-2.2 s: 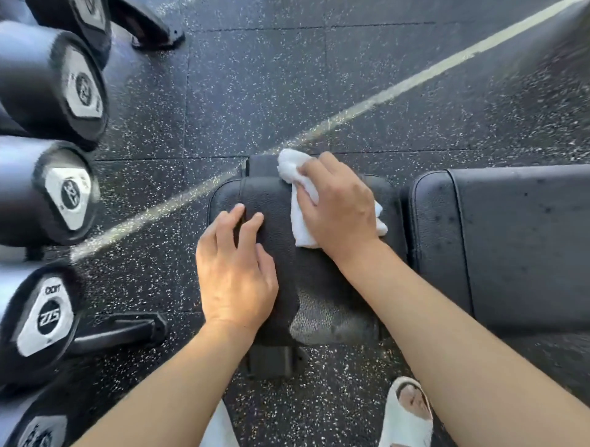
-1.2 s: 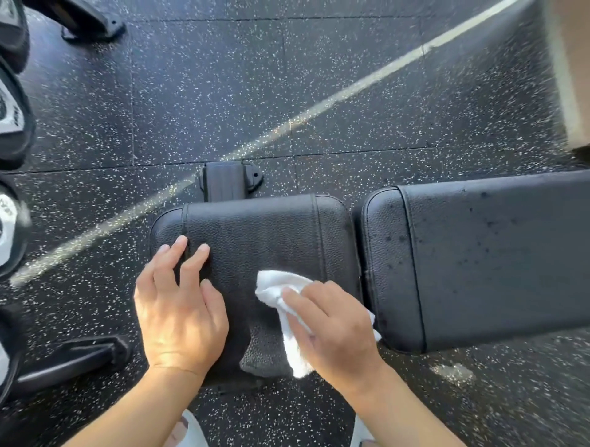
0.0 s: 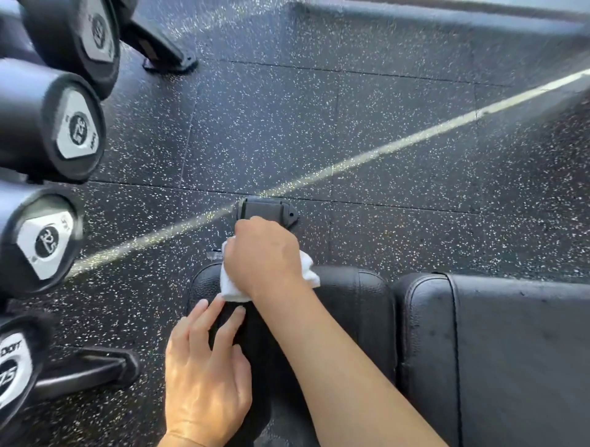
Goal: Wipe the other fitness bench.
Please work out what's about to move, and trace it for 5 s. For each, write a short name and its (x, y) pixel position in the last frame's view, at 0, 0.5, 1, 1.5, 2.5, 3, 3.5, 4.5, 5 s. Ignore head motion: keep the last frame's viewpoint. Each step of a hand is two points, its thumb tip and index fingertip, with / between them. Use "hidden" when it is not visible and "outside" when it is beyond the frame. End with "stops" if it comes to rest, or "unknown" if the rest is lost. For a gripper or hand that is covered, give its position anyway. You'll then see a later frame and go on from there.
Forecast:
white cleaning cloth: (258, 277) (327, 277) (323, 278) (202, 275) (172, 428) (300, 341) outside outside outside
left hand: (232, 346)/(233, 309) (235, 347)/(235, 307) (233, 343)/(235, 307) (219, 355)/(220, 337) (93, 434)/(99, 428) (200, 365)/(218, 354) (271, 359)/(292, 325) (269, 354)/(288, 317) (269, 353)/(288, 317)
right hand: (235, 234)/(241, 243) (307, 237)/(312, 249) (305, 245)/(311, 251) (167, 265)/(183, 270) (148, 440)/(164, 444) (298, 324)/(312, 323) outside/(384, 444) outside outside

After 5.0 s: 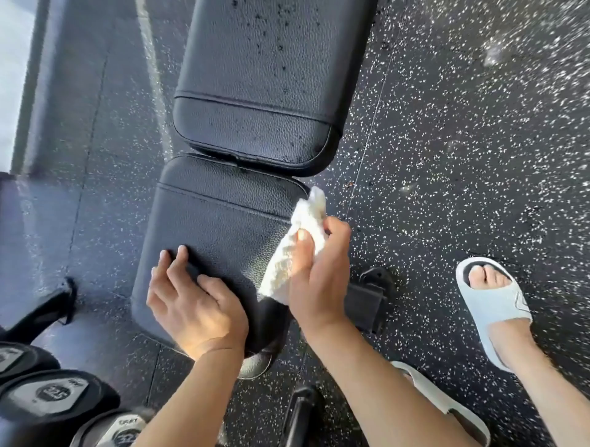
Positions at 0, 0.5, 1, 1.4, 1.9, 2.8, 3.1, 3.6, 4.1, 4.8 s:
white cleaning cloth: (297, 244) (264, 285) (168, 203) (252, 233) (140, 227) (161, 222) (211, 293) (273, 139) (166, 104) (185, 73)
left hand: (200, 280)/(179, 256) (200, 280)/(178, 255) (199, 278)/(179, 255) (202, 277)/(182, 254) (205, 277)/(185, 253) (238, 313)/(233, 298) (224, 327)/(209, 321) (200, 182)/(178, 166) (206, 170)/(190, 163) (209, 171)/(190, 164)
right hand: (306, 233)/(315, 224) (266, 283)/(269, 271) (155, 194)/(146, 185) (248, 226)/(249, 219) (122, 226)/(124, 217) (145, 223)/(145, 214) (209, 293)/(204, 291) (266, 146)/(274, 133) (141, 104)/(145, 90) (165, 72)/(173, 63)

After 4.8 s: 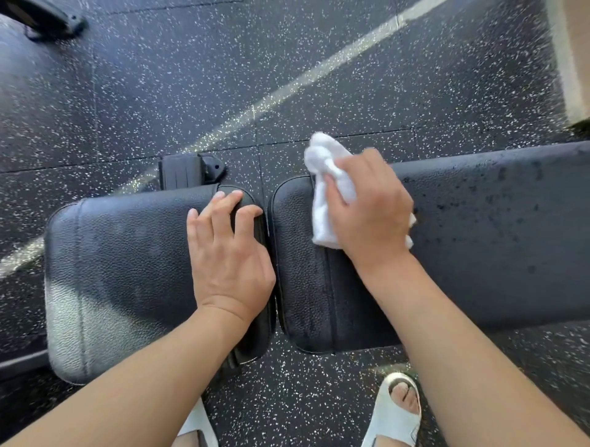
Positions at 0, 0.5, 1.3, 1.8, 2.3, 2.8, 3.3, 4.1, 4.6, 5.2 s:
white cleaning cloth: (334, 189) (362, 303) (323, 346) (316, 255) (313, 191) (328, 283) (319, 172) (325, 208) (475, 228) (468, 264)
left hand: (249, 243)/(250, 214) (249, 241)/(251, 212) (248, 241)/(250, 212) (248, 241)/(249, 214) (249, 242)/(251, 213) (250, 243)/(251, 213) (249, 241)/(248, 215) (250, 241)/(250, 213) (250, 251)/(250, 220) (346, 231)/(347, 197)
right hand: (327, 171)/(339, 173) (363, 291)/(363, 286) (324, 345)/(325, 343) (320, 243)/(323, 242) (310, 175)/(321, 176) (335, 270)/(336, 270) (318, 156)/(331, 157) (327, 202)/(338, 203) (483, 223)/(486, 217) (483, 253)/(484, 250)

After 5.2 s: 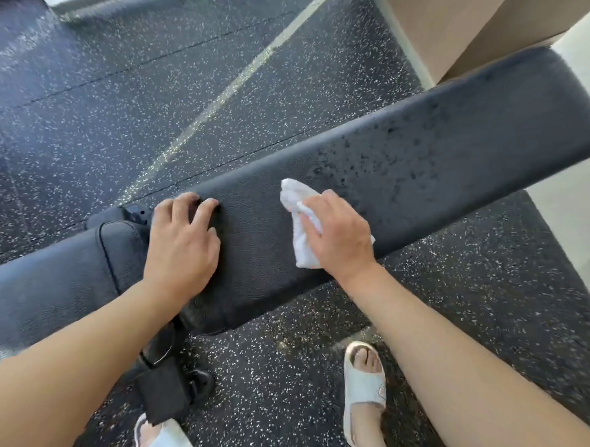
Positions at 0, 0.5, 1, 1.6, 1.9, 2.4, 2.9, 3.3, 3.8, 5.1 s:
white cleaning cloth: (304, 223) (237, 266) (339, 243) (366, 258) (251, 320) (354, 256) (315, 244) (302, 188) (329, 209) (249, 167)
left hand: (208, 227)/(205, 202) (209, 229)/(207, 202) (254, 231)/(269, 205) (257, 225)/(277, 199) (258, 226)/(277, 200) (260, 226)/(277, 200) (259, 227)/(277, 200) (261, 227)/(272, 203) (261, 228)/(276, 201) (255, 228)/(252, 202)
right hand: (309, 211)/(314, 210) (238, 260)/(242, 263) (341, 242)/(350, 243) (373, 263)/(380, 263) (256, 318)/(276, 309) (363, 257)/(373, 260) (317, 239)/(322, 241) (301, 179)/(306, 180) (325, 198)/(326, 197) (243, 155)/(253, 151)

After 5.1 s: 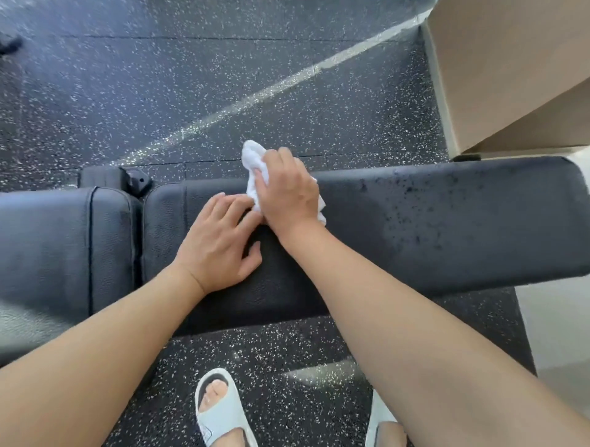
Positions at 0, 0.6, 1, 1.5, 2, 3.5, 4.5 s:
white cleaning cloth: (264, 180) (381, 288) (343, 191) (389, 174) (283, 177) (359, 212) (382, 263)
left hand: (250, 241)/(255, 215) (289, 234)/(285, 212) (292, 204)/(287, 179) (291, 205)/(281, 183) (291, 204)/(275, 185) (294, 202)/(282, 184) (375, 196)/(392, 188)
right hand: (262, 167)/(273, 166) (385, 282)/(381, 279) (340, 181)/(348, 180) (380, 154)/(391, 167) (272, 168)/(275, 172) (353, 199)/(362, 203) (380, 248)/(385, 244)

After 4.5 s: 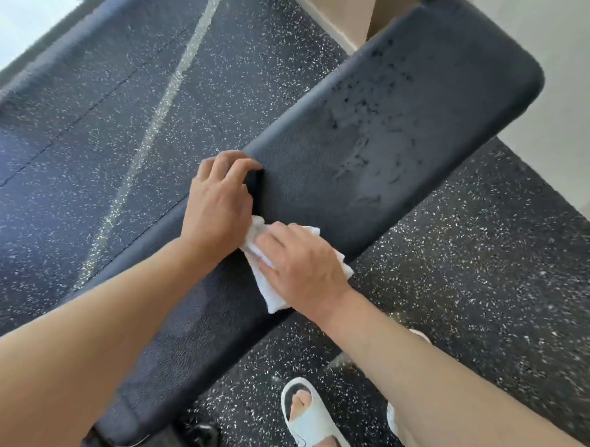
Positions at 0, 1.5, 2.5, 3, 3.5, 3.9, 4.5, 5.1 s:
white cleaning cloth: (275, 260) (321, 226) (321, 119) (358, 201) (288, 105) (387, 133) (342, 226) (314, 159)
left hand: (236, 192)/(251, 170) (263, 179)/(270, 157) stops
right hand: (263, 247)/(266, 238) (323, 226)/(324, 217) (310, 102)/(319, 94) (352, 193)/(350, 191) (280, 104)/(279, 85) (385, 123)/(385, 117) (346, 219)/(346, 216) (306, 170)/(315, 142)

